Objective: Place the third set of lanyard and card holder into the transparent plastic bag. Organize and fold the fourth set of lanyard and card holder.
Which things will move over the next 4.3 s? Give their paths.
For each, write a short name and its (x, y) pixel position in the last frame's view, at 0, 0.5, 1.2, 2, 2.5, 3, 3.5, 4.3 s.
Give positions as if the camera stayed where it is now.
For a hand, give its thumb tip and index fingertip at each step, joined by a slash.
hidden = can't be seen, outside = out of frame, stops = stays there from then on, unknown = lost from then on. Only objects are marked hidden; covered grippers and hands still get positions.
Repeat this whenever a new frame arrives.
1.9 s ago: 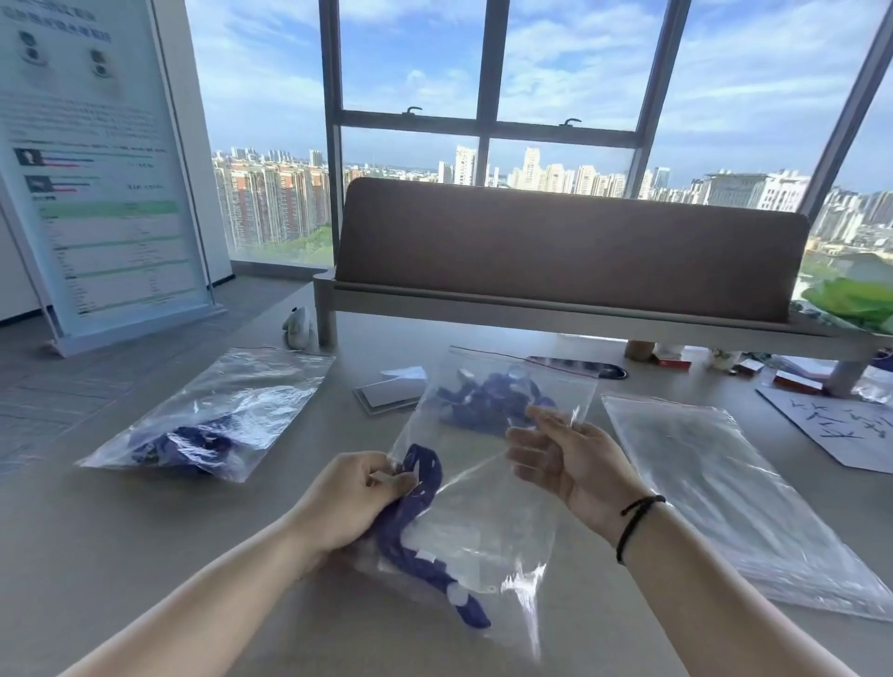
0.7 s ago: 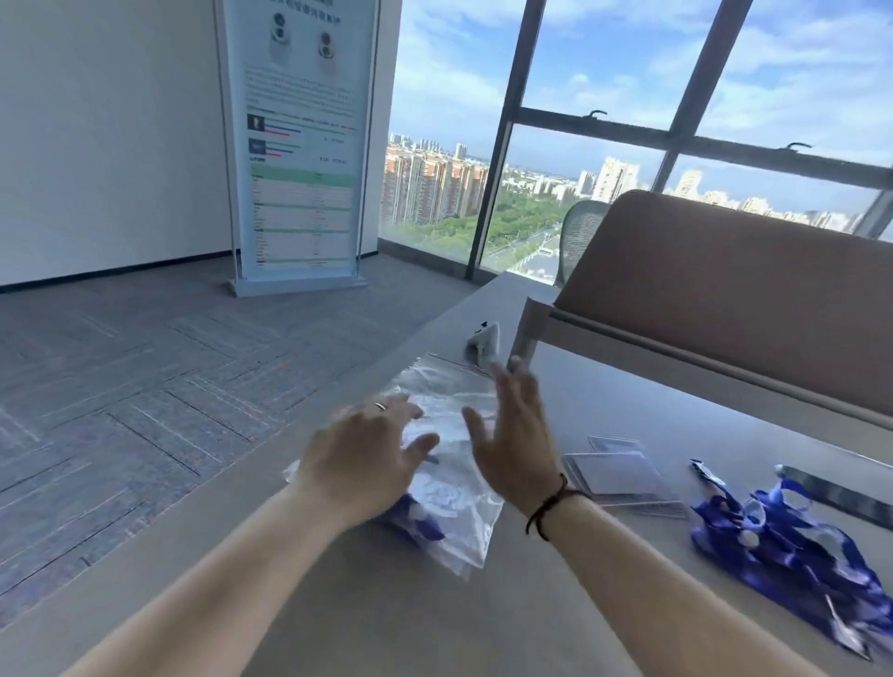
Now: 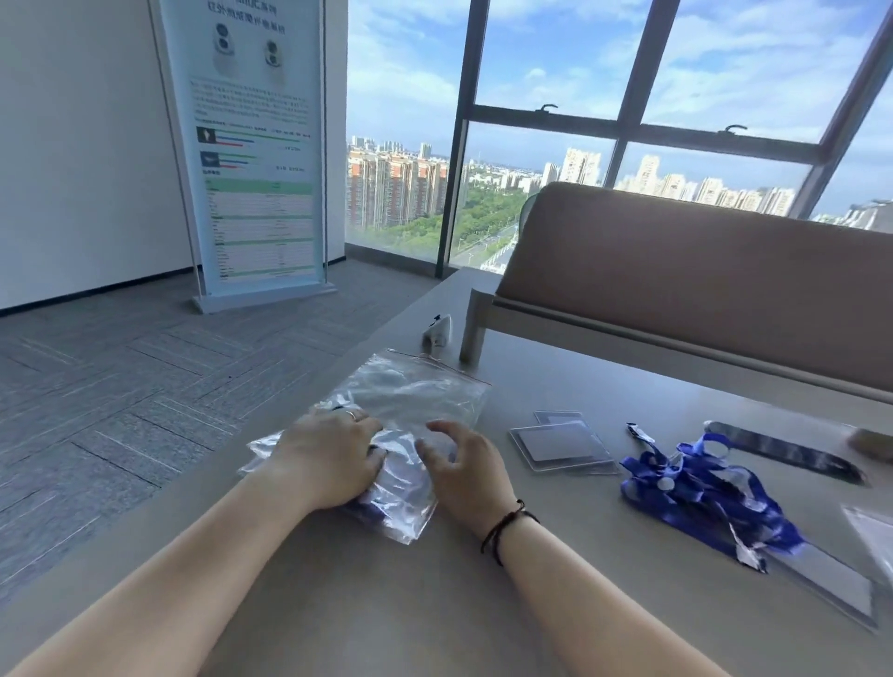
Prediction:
clear zip bag with blue lanyard inside: (400, 436) (378, 433) stops
blue lanyard with clear clip: (691, 505) (691, 505) (691, 505) (645, 523) (587, 499) (562, 493) (575, 515) (543, 450)
blue lanyard with white fasteners: (709, 491) (709, 491) (709, 491) (699, 525) (647, 486) (641, 504) (646, 496) (640, 467)
left hand: (386, 447)/(382, 422) (670, 506)/(666, 479) (681, 588)/(689, 552) (633, 506)/(670, 520) (597, 450)/(603, 475) (548, 429)/(571, 457) (589, 473)/(590, 504) (527, 421)/(543, 419)
right hand: (415, 443)/(423, 422) (665, 510)/(650, 482) (735, 598)/(714, 571) (714, 607)/(719, 545) (703, 522)/(696, 492) (759, 500)/(742, 468) (689, 448)/(687, 460) (746, 513)/(753, 531)

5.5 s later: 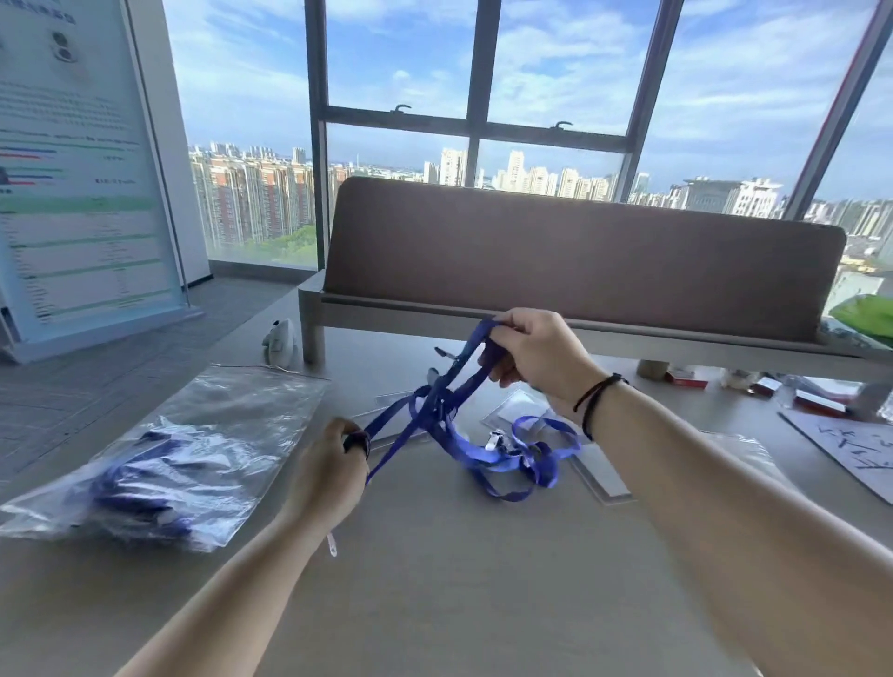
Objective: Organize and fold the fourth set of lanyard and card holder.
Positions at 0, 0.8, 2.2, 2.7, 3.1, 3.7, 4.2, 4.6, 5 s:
blue lanyard with clear clip: (374, 440) (398, 410) (408, 331) (447, 474) (450, 510) (448, 425) (433, 437) (388, 498) (348, 456)
blue lanyard with white fasteners: (453, 398) (453, 482) (506, 470) (548, 368) (552, 298) (533, 436) (484, 438) (502, 407) (494, 489)
left hand: (352, 438)/(369, 444) (373, 388)/(398, 380) (432, 218)/(451, 299) (495, 423)/(461, 433) (508, 492)/(486, 437) (463, 371)/(483, 390) (457, 374)/(473, 382) (379, 488)/(390, 493) (340, 417)/(367, 432)
right hand: (498, 334)/(481, 343) (476, 465)/(480, 397) (521, 392)/(522, 398) (577, 192)/(560, 236) (614, 105)/(570, 173) (549, 357)/(532, 350) (475, 406)/(480, 428) (558, 331)/(551, 332) (526, 438)/(523, 454)

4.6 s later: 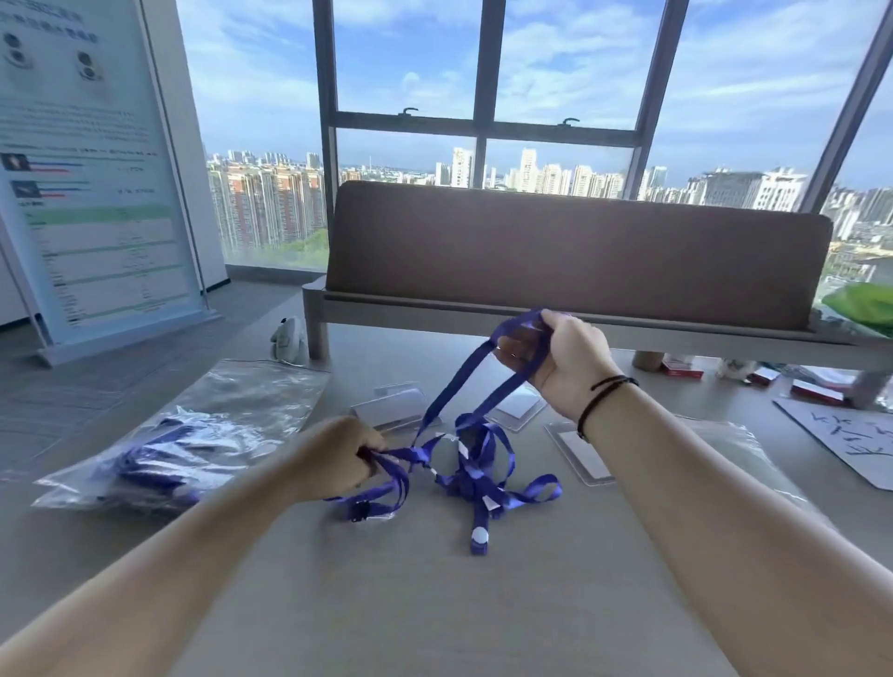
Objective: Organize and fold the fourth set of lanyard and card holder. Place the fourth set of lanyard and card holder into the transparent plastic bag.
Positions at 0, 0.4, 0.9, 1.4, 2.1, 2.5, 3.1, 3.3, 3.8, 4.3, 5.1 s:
blue lanyard with clear clip: (380, 477) (342, 438) (410, 449) (447, 475) (468, 477) (451, 553) (449, 487) (440, 488) (488, 573) (502, 578) (528, 581)
clear card holder with white card: (583, 454) (583, 454) (583, 454) (566, 443) (479, 605) (445, 651) stops
clear plastic zip bag: (746, 461) (746, 461) (746, 461) (746, 461) (746, 461) (746, 461) (746, 461) (746, 461) (746, 461) (746, 461) outside
blue lanyard with white fasteners: (481, 391) (479, 469) (479, 443) (468, 417) stops
left hand: (371, 467)/(382, 473) (334, 402)/(358, 415) (409, 398)/(426, 394) (452, 444)/(457, 432) (492, 442)/(506, 423) (530, 469)/(537, 472) (425, 488)/(433, 453) (460, 553)/(458, 475) (505, 622)/(486, 514) (548, 614)/(531, 538) (650, 465)/(634, 482)
right hand: (537, 320)/(529, 321) (512, 423)/(508, 438) (471, 475)/(474, 472) (553, 446)/(555, 451) (484, 664)/(491, 629) (464, 664)/(450, 518) (459, 473)/(435, 459) (458, 466)/(422, 475) (514, 613)/(539, 617) (596, 565)/(595, 537) (692, 496)/(703, 524)

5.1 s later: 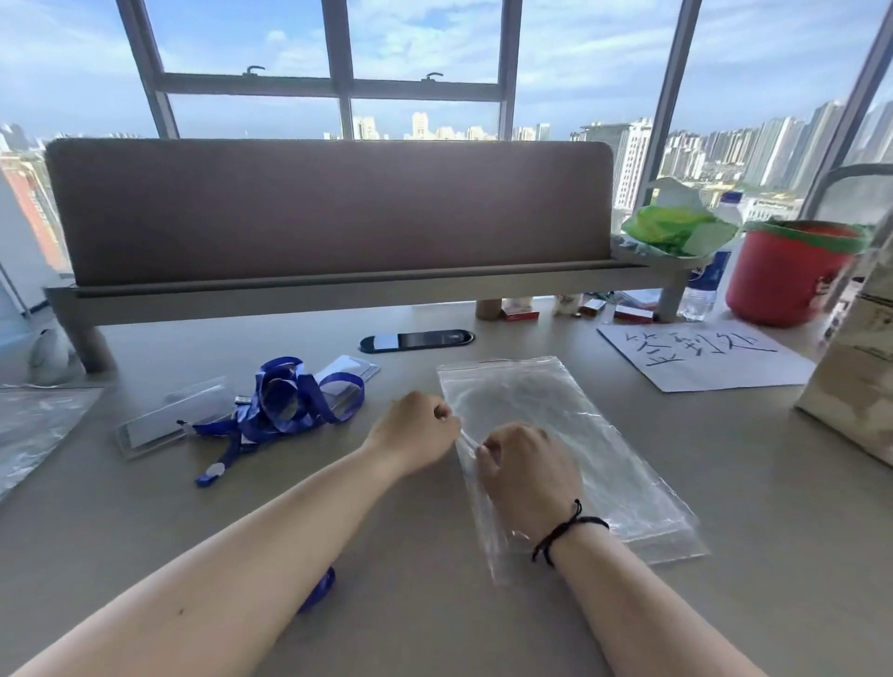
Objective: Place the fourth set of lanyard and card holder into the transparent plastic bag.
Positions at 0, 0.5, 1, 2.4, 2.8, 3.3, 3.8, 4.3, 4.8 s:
blue lanyard with clear clip: (318, 589) (318, 589) (318, 589) (275, 584) (274, 534) (230, 529) (266, 559) (247, 549) (238, 559)
clear card holder with white card: outside outside outside hidden (189, 544) (173, 562) (152, 587) (122, 573) (123, 582)
clear plastic zip bag: (558, 454) (545, 463) (450, 505) (340, 497) (359, 496) (347, 501) (316, 496) (333, 494) (259, 494)
left hand: (453, 419)/(443, 439) (443, 389)/(409, 363) (351, 467)/(360, 456) (246, 606)/(260, 489) (225, 559)/(250, 510) (150, 555)/(209, 521) (189, 563)/(248, 527) (174, 561)/(239, 529) (197, 560)/(223, 560)
right hand: (486, 442)/(497, 467) (463, 450)/(468, 452) (442, 500)/(441, 492) (295, 532)/(293, 508) (302, 517)/(309, 503) (288, 531)/(297, 526) (264, 555)/(281, 561) (307, 494)/(285, 514) (192, 573)/(171, 574)

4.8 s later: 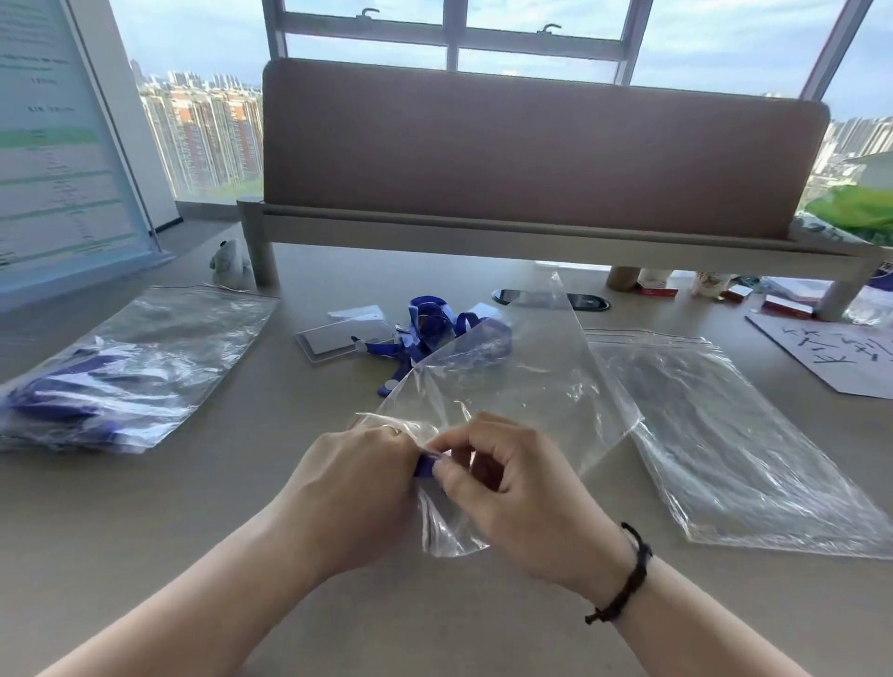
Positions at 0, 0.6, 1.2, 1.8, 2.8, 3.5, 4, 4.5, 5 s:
blue lanyard with clear clip: (426, 465) (445, 448) (449, 448) (425, 451) (440, 500) (356, 496) (413, 573) (386, 555) (293, 486)
clear card holder with white card: (460, 447) (458, 456) (462, 461) (465, 466) (443, 489) (352, 450) (399, 501) (391, 524) (311, 472)
clear plastic zip bag: (509, 405) (522, 421) (531, 443) (497, 494) (476, 412) (442, 306) (461, 367) (429, 430) (354, 393)
left hand: (415, 456)/(429, 461) (461, 484)/(463, 442) (443, 478)/(436, 481) (389, 417)/(379, 424) (356, 230)/(356, 240) (287, 25)/(299, 73) (306, 188)/(303, 213) (353, 389)/(390, 404) (271, 411)/(273, 388)
right hand: (436, 463)/(423, 459) (490, 416)/(480, 418) (445, 402)/(446, 394) (412, 393)/(416, 380) (563, 229)/(574, 222) (627, 103)/(642, 98) (610, 135)/(628, 138) (520, 269)/(512, 266) (445, 261)/(433, 259)

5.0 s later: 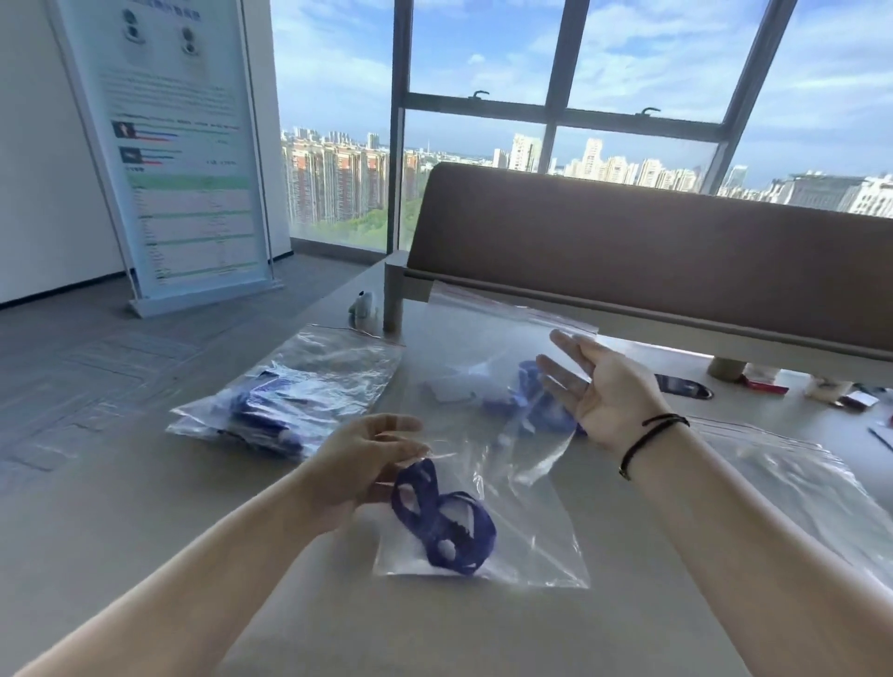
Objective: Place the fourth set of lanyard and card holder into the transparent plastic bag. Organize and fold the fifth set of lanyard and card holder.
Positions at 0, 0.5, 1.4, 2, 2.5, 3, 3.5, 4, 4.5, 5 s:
blue lanyard with clear clip: (444, 519) (272, 416) (259, 416) (261, 411) stops
clear card holder with white card: (446, 510) (292, 404) hidden hidden hidden hidden hidden hidden hidden hidden
clear plastic zip bag: (488, 447) (344, 389) (308, 400) (316, 392) (302, 390) stops
blue lanyard with white fasteners: (527, 398) (527, 398) (527, 398) (527, 398) (527, 398) (525, 410) (505, 418) (542, 433) (518, 436) (458, 411)
left hand: (424, 451)/(424, 432) (267, 329)/(270, 344) (296, 370)/(296, 349) (309, 401)/(317, 368) (503, 437)/(486, 429) (515, 446)/(515, 455) (458, 350)/(480, 368) (485, 381)/(484, 394) (538, 426)/(520, 444) (453, 354)/(464, 371)
right hand: (576, 344)/(563, 340) (451, 309)/(437, 306) (363, 329)/(383, 310) (320, 381)/(328, 364) (519, 428)/(515, 410) (530, 466)/(523, 427) (551, 449)/(547, 439) (575, 385)/(558, 380) (552, 385)/(545, 384) (501, 497)/(496, 454)

